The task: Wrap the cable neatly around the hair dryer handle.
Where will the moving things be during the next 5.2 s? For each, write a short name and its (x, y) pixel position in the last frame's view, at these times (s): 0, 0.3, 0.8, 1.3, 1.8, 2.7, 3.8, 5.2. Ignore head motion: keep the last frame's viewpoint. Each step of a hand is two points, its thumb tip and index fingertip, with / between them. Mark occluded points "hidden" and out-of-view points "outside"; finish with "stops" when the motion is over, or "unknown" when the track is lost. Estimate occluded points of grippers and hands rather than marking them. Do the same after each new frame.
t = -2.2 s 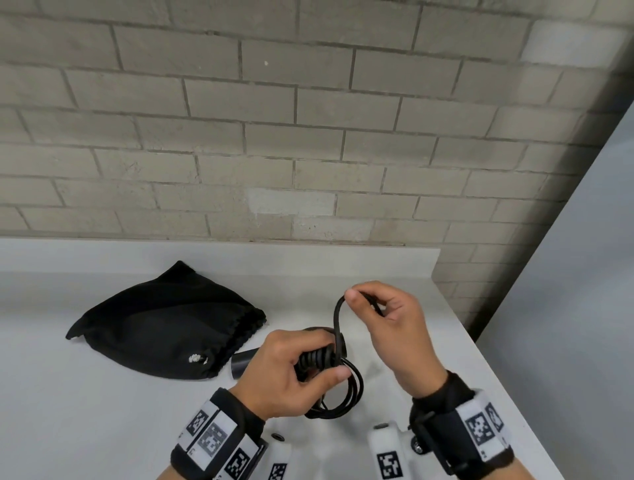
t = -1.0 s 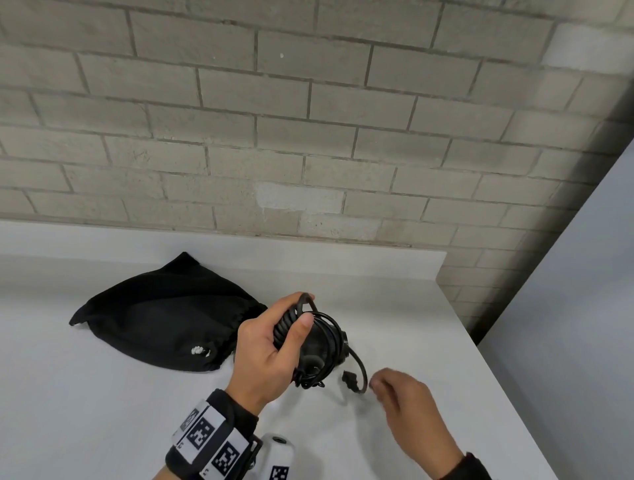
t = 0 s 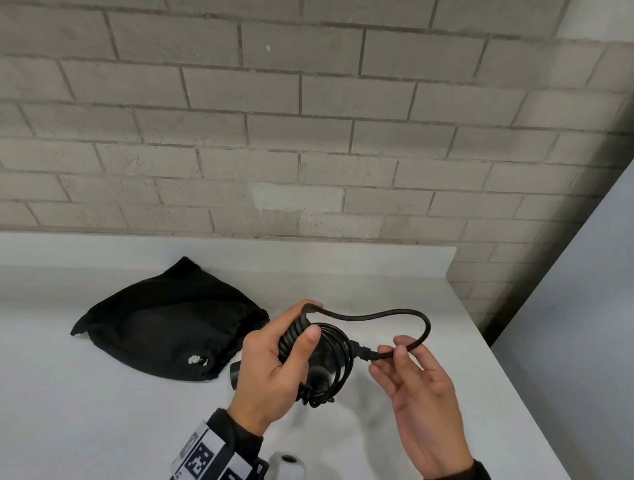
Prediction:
black hair dryer with cord: (317, 364) (334, 358) (345, 375) (333, 384) (332, 388) (336, 368) (340, 372) hidden
left hand: (310, 322)/(319, 304) (320, 326)/(330, 317) (345, 338)/(355, 339) (338, 347)/(340, 344) (336, 351)/(335, 335) (348, 342)/(341, 325) (362, 344)/(351, 329) unknown
right hand: (398, 352)/(391, 344) (391, 359)/(373, 347) (371, 363)/(362, 352) (351, 382)/(368, 363) (346, 425)/(389, 351) (360, 412)/(403, 377) (369, 394)/(374, 383) unknown

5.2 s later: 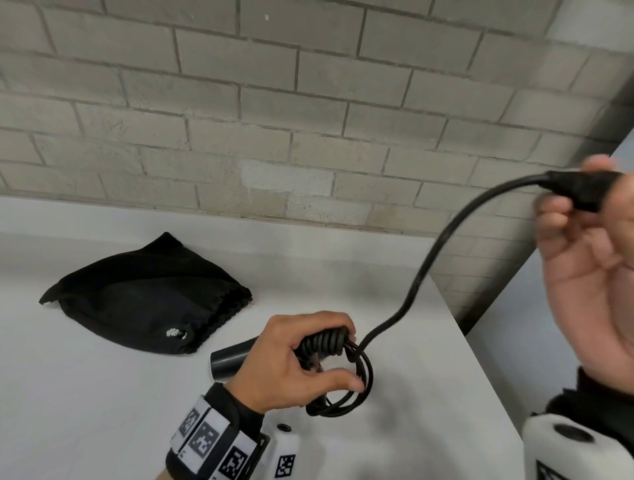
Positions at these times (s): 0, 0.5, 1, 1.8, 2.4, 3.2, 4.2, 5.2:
black hair dryer with cord: hidden (298, 351) (301, 347) (304, 346) (310, 346) (310, 354) (303, 342) (301, 332)

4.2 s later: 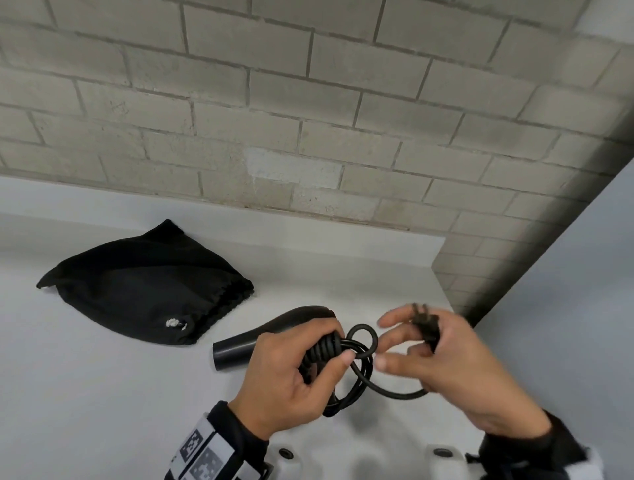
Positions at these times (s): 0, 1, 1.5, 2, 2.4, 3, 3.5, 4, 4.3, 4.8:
black hair dryer with cord: (309, 341) (307, 331) (301, 328) (305, 336) (306, 339) (308, 350) (313, 352) (309, 349) (312, 351) (315, 351)
left hand: (351, 348)/(345, 342) (366, 383)/(361, 331) (356, 367)/(358, 346) (352, 385)/(346, 372) (355, 392)/(342, 372) (348, 365)/(341, 351) (352, 355)/(345, 351) (346, 352)/(341, 343) (350, 351)/(343, 344) (355, 348)/(343, 337)
right hand: (369, 374)/(378, 330) (356, 379)/(352, 363) (354, 358)/(375, 341) (472, 261)/(454, 238) (433, 243)/(446, 231) (371, 346)/(366, 337) (343, 370)/(327, 363) (361, 404)/(360, 357) (329, 414)/(331, 388) (423, 392)/(413, 358)

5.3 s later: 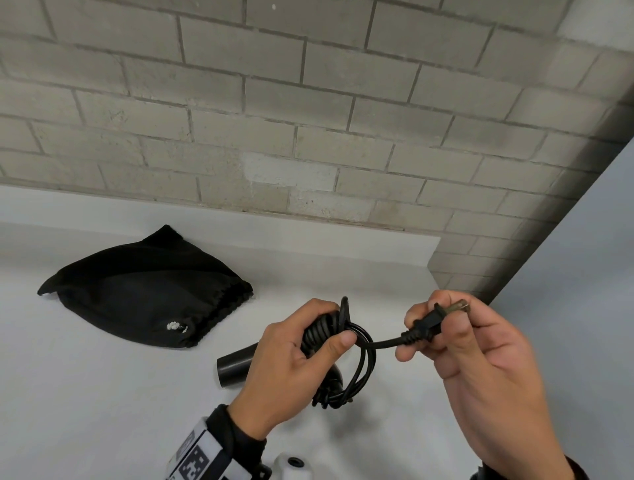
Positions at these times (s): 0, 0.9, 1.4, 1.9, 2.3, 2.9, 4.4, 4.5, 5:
black hair dryer with cord: (315, 346) (327, 364) (325, 366) (326, 369) (320, 369) (320, 366) (318, 359) (320, 360) (322, 366)
left hand: (356, 336)/(345, 323) (376, 369)/(373, 345) (381, 378)/(377, 326) (371, 369)/(371, 345) (361, 363)/(361, 343) (354, 349)/(355, 330) (357, 348)/(348, 334) (358, 347)/(349, 329) (374, 369)/(369, 340)
right hand: (463, 326)/(427, 312) (475, 246)/(440, 264) (438, 251)/(428, 271) (424, 276)/(419, 287) (395, 314)/(391, 287) (351, 363)/(337, 355) (372, 375)/(370, 357) (388, 362)/(383, 349) (425, 311)/(401, 324)

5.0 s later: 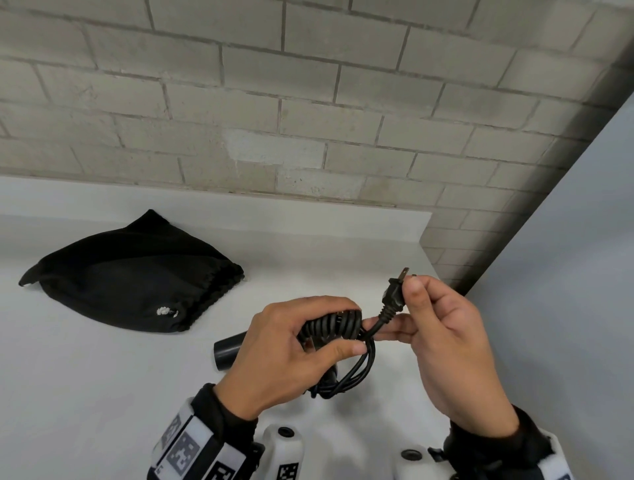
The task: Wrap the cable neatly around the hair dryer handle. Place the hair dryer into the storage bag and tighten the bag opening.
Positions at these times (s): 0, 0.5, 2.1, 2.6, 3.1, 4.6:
black hair dryer with cord: (312, 341) (310, 347) hidden (335, 360) (372, 348) (315, 298)
black drawstring storage bag: (136, 275) (136, 275) (136, 275) (136, 275) (136, 275) (157, 297)
left hand: (365, 342)/(359, 314) (353, 353)/(357, 319) unknown
right hand: (414, 282)/(391, 296) (389, 386)/(387, 366) unknown

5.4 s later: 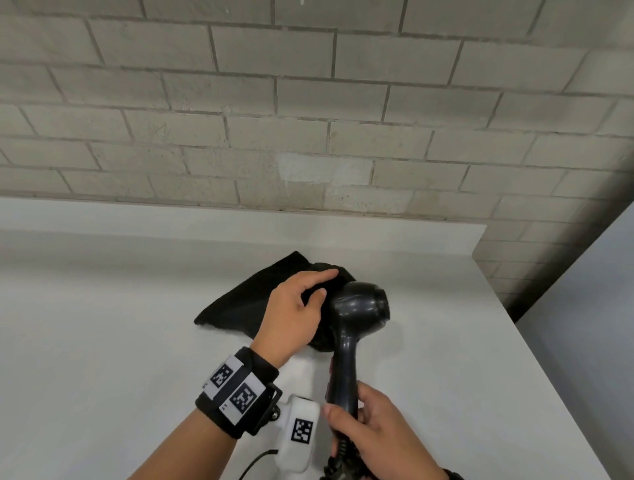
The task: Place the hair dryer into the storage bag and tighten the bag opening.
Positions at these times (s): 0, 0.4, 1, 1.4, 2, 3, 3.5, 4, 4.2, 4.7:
black hair dryer with cord: (348, 335) (337, 351) (374, 388) (358, 395) (354, 404) (355, 415) (343, 395) (342, 389) (342, 387) (328, 404)
black drawstring storage bag: (269, 300) (279, 311) (343, 336) (338, 326) (354, 334) (363, 337) (355, 328) (355, 331) (356, 329) (351, 331)
left hand: (322, 288)/(338, 268) (344, 295)/(368, 288) (298, 356)/(316, 340) (335, 375)/(348, 375) (337, 425)/(327, 409) (364, 469)/(343, 398) (331, 431)/(320, 407) (317, 409)/(323, 402) (316, 412)/(318, 396) (315, 395)/(319, 399)
right hand: (320, 407)/(323, 386) (316, 433)/(328, 418) (364, 368)/(357, 396) (350, 357)/(346, 382) (357, 365)/(349, 365) (369, 373)/(354, 352) (371, 393)/(369, 385) (336, 407)/(360, 394) (340, 393)/(364, 396) (334, 418)/(334, 407)

